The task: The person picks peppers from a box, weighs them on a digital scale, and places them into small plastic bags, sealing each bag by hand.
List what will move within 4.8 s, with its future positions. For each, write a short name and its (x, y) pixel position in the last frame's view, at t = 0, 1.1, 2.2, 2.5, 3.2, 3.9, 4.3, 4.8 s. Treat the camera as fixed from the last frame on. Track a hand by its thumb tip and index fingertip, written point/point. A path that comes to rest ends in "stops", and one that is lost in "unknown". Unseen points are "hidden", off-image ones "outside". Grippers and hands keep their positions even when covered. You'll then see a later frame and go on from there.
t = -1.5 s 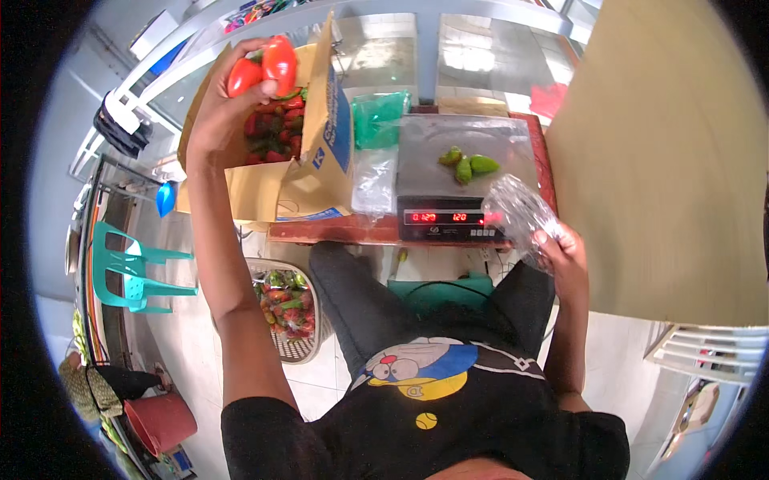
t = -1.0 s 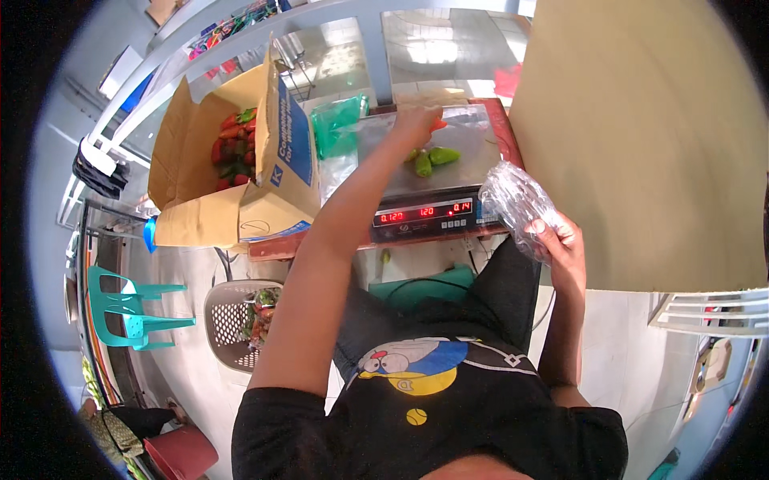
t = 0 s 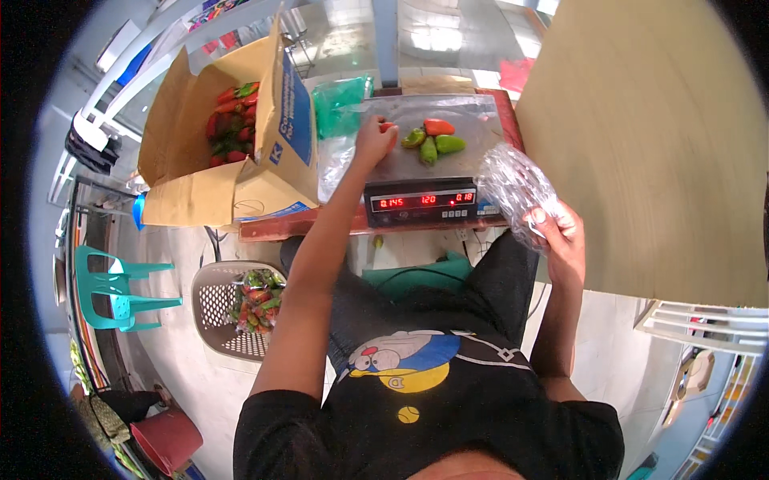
red pepper: (439, 126) (439, 126) (445, 121) (410, 191) hidden hidden hidden hidden
red pepper: (384, 126) (403, 122) (403, 122) (403, 122) (403, 122) (397, 121) (430, 194) hidden
long green pepper: (449, 144) (449, 144) (450, 132) (436, 205) (400, 223) (364, 240) hidden hidden
clear plastic bag: (517, 192) (392, 257) (387, 176) (402, 178) (344, 220) (366, 235) (394, 209) (448, 217)
left hand: (397, 127)/(384, 120) (382, 257)/(387, 242) (369, 179)/(359, 176) (385, 184)/(378, 179) (310, 190)/(322, 198) (335, 203)/(346, 208) (380, 183)/(383, 191) (439, 248)/(447, 233)
right hand: (537, 211)/(530, 214) (412, 270)/(392, 258) (449, 139)/(441, 113) (420, 193)/(410, 173) (397, 172)/(393, 154) (398, 129)/(396, 114) (450, 192)/(423, 170) (457, 199)/(440, 197)

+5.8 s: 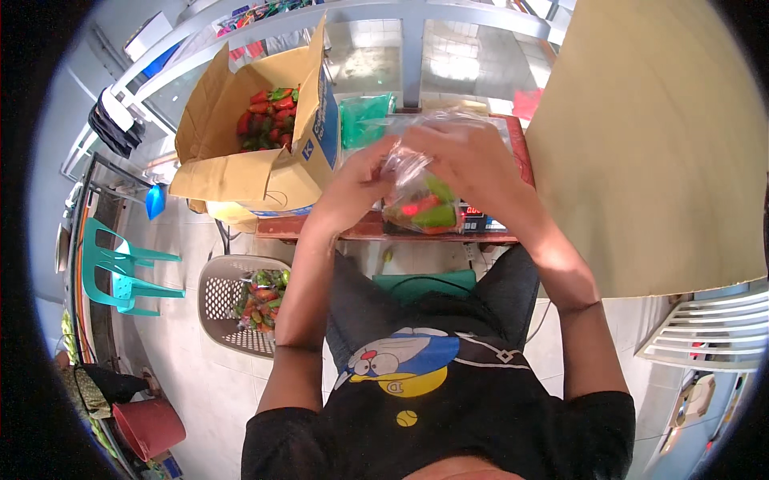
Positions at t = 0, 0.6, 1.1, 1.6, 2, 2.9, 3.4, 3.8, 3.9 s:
clear plastic bag: (424, 186) (446, 182) (426, 211) (460, 214) (465, 204) (432, 235) stops
left hand: (391, 183)/(408, 161) (420, 155)/(428, 153) (388, 145)/(389, 137) (444, 233)/(451, 240) (439, 232)/(439, 235) (415, 231)/(430, 214) (446, 239)/(453, 220) (417, 238)/(429, 222) (414, 239)/(425, 221)
right hand: (421, 162)/(410, 146) (445, 221)/(445, 196) (436, 208)/(427, 202) (475, 181)/(464, 172) (563, 160)/(564, 128) (472, 237)/(471, 204) (449, 223)/(442, 214) (490, 240)/(487, 231) (498, 237)/(496, 229)

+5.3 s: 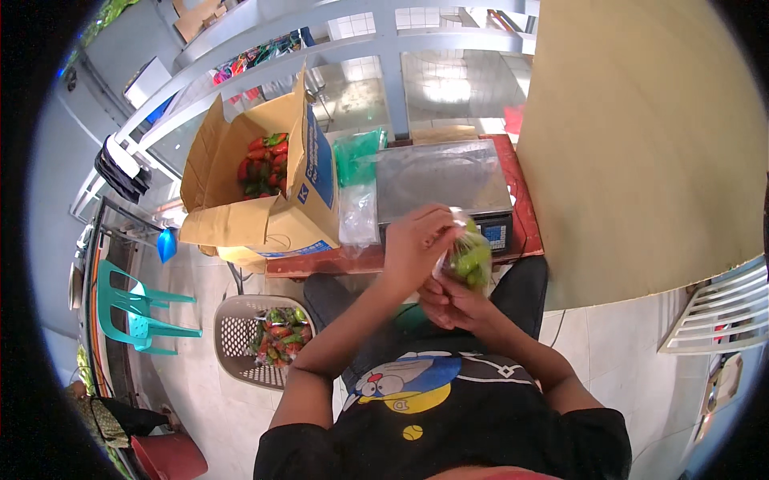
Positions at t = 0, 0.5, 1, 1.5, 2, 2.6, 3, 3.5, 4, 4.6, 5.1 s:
clear plastic bag: (466, 256) (494, 255) (468, 312) (440, 239) (456, 279) (443, 212) (448, 205) (452, 211) (436, 241) stops
left hand: (455, 239)/(451, 230) (475, 242)/(470, 233) (467, 303)/(464, 288) (407, 239)/(404, 233) (442, 264)/(439, 253) (431, 218)/(426, 215) (449, 223)/(443, 206) (453, 241)/(453, 206) (429, 233)/(426, 224) (424, 228)/(421, 218) (429, 233)/(426, 226)
right hand: (447, 267)/(443, 290) (465, 249)/(451, 256) (492, 268)/(496, 263) (424, 257)/(417, 276) (466, 246)/(469, 239) (445, 237)/(438, 241) (462, 204)/(461, 202) (460, 210)/(462, 195) (445, 232)/(448, 226) (444, 230)/(445, 220) (440, 226)/(443, 218)

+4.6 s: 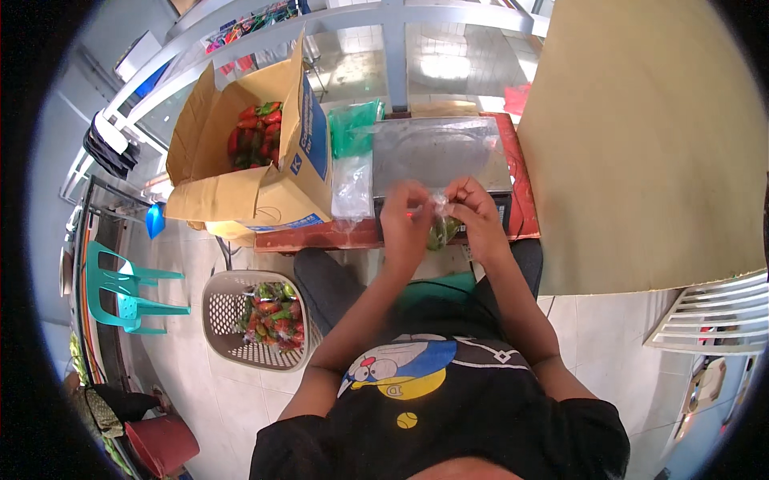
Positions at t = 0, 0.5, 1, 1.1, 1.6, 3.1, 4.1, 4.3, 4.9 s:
clear plastic bag: (441, 224) (438, 220) (370, 260) (344, 263) (270, 310) hidden hidden hidden hidden
clear plastic bag: hidden hidden hidden hidden hidden (449, 188) (469, 199) (459, 193) (446, 223)
left hand: (427, 204)/(425, 192) (433, 209)/(430, 201) (330, 238)/(330, 238) (298, 257)/(299, 257) (311, 245)/(309, 237) (393, 151)/(391, 161) (383, 163)/(377, 177) (376, 158)/(374, 171) (457, 188)/(443, 183)
right hand: (448, 207)/(450, 196) (445, 203)/(448, 194) (387, 246)/(384, 229) (394, 243)/(389, 227) (443, 237)/(437, 229) (552, 182)/(551, 185) (568, 175)/(563, 184) (553, 177)/(546, 178) (464, 205)/(469, 180)

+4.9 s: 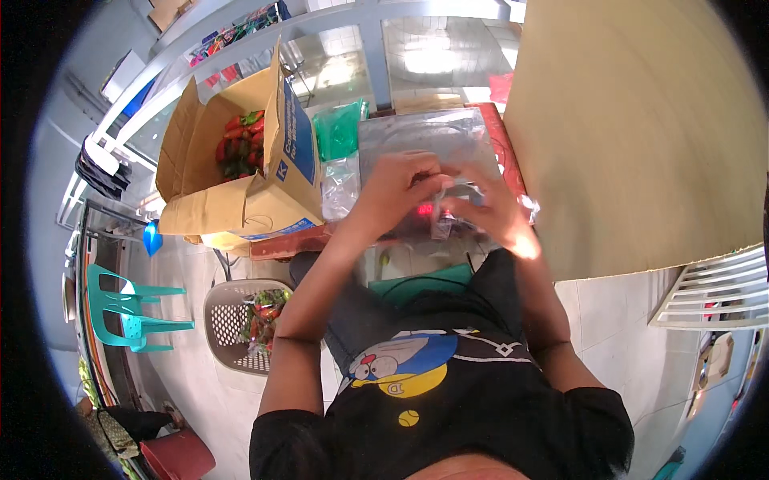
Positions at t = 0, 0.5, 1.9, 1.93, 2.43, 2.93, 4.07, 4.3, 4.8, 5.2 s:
clear plastic bag: (433, 216) (424, 234) (438, 188) (438, 192) (438, 193) (440, 195) (448, 227) (444, 230) (440, 206) (436, 205)
left hand: (441, 180)/(427, 176) (434, 184)/(422, 190) (425, 176)/(419, 183) (426, 178)/(420, 183) (423, 173)/(418, 178) (406, 163)/(406, 162) (431, 186)/(419, 193) (429, 196)/(420, 201) (416, 173)/(416, 180) (424, 176)/(429, 176)
right hand: (449, 197)/(452, 171) (445, 183)/(446, 189) (483, 172)/(480, 154) (482, 174)/(483, 146) (459, 181)/(462, 190) (474, 177)/(471, 179) (445, 191)/(450, 198) (440, 197)/(448, 204) (451, 190)/(457, 196) (459, 183)/(459, 180)

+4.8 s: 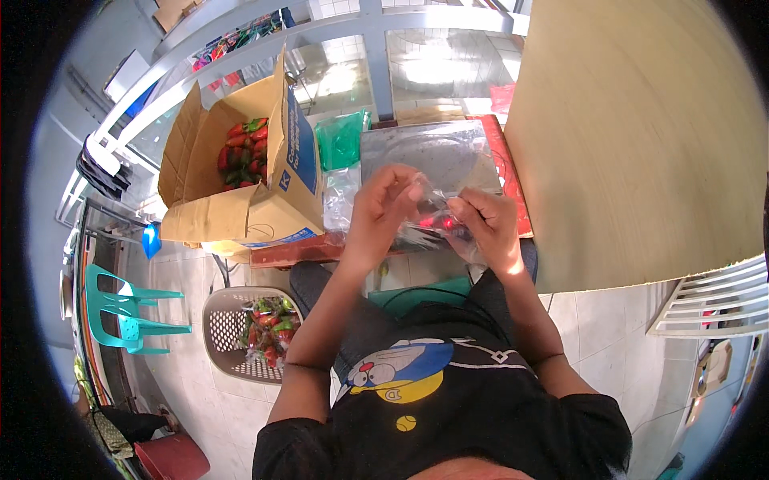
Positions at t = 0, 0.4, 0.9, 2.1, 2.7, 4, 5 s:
clear plastic bag: (442, 221) (439, 220) (438, 220) (436, 235) (441, 207) (445, 214) (459, 234)
left hand: (419, 188)/(419, 195) (427, 191)/(432, 191) (432, 197)/(432, 199) (415, 185)/(410, 189) (399, 167)/(391, 180) (459, 204)/(455, 188) (451, 218)/(444, 217)
right hand: (453, 205)/(459, 211) (461, 199)/(461, 195) (452, 207)/(458, 204) (451, 199)/(455, 204) (491, 184)/(493, 192) (463, 189)/(484, 210) (459, 220)/(468, 225)

